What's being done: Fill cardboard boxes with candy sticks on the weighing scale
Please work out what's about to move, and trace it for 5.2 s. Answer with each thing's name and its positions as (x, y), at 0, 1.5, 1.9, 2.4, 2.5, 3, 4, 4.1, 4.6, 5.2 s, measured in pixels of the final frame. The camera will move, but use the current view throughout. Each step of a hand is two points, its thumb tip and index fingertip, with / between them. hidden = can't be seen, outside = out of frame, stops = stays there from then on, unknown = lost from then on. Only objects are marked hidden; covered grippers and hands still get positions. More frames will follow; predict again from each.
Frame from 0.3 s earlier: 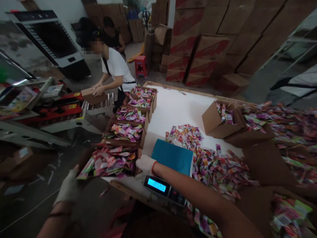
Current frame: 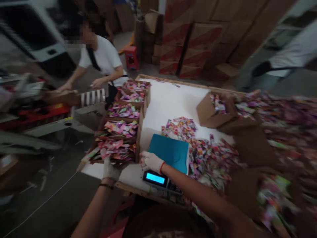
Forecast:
cardboard box of candy sticks: (267, 198) (256, 189) (181, 153) (179, 154) stops
right hand: (138, 161)/(137, 158) (269, 218)/(265, 215) (199, 150)/(197, 151) unknown

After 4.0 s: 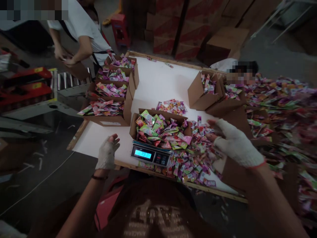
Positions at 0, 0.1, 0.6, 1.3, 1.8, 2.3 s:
left hand: (113, 136)/(115, 136) (113, 135)/(115, 135) (108, 142)/(110, 142) (115, 133)/(115, 133) (118, 132)/(119, 132) (115, 133)/(115, 133)

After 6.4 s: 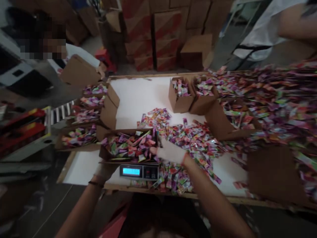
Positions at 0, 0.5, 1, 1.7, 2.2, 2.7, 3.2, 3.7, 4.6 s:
handful of candy sticks: hidden (177, 151) (171, 130) (190, 140) (133, 138) (174, 128) hidden hidden hidden
right hand: (154, 149)/(155, 137) (177, 160)/(177, 156) (165, 140)/(167, 135) (186, 143)/(190, 144) (131, 143)/(136, 134) (166, 133)/(173, 134) (133, 134)/(134, 123) (174, 137)/(175, 135) (173, 175)/(172, 170)

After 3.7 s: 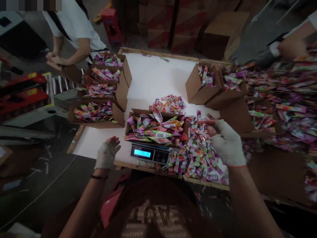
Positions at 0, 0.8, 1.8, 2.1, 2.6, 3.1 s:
right hand: (206, 128)/(204, 125) (183, 161)/(181, 156) (187, 152)/(185, 151) (196, 147)/(196, 150) (192, 132)/(188, 134) unknown

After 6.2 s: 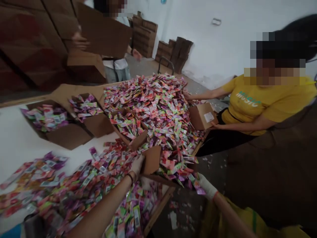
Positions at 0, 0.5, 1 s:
cardboard box of candy sticks: (171, 169) outside hidden
right hand: (187, 177)/(192, 178) outside unknown

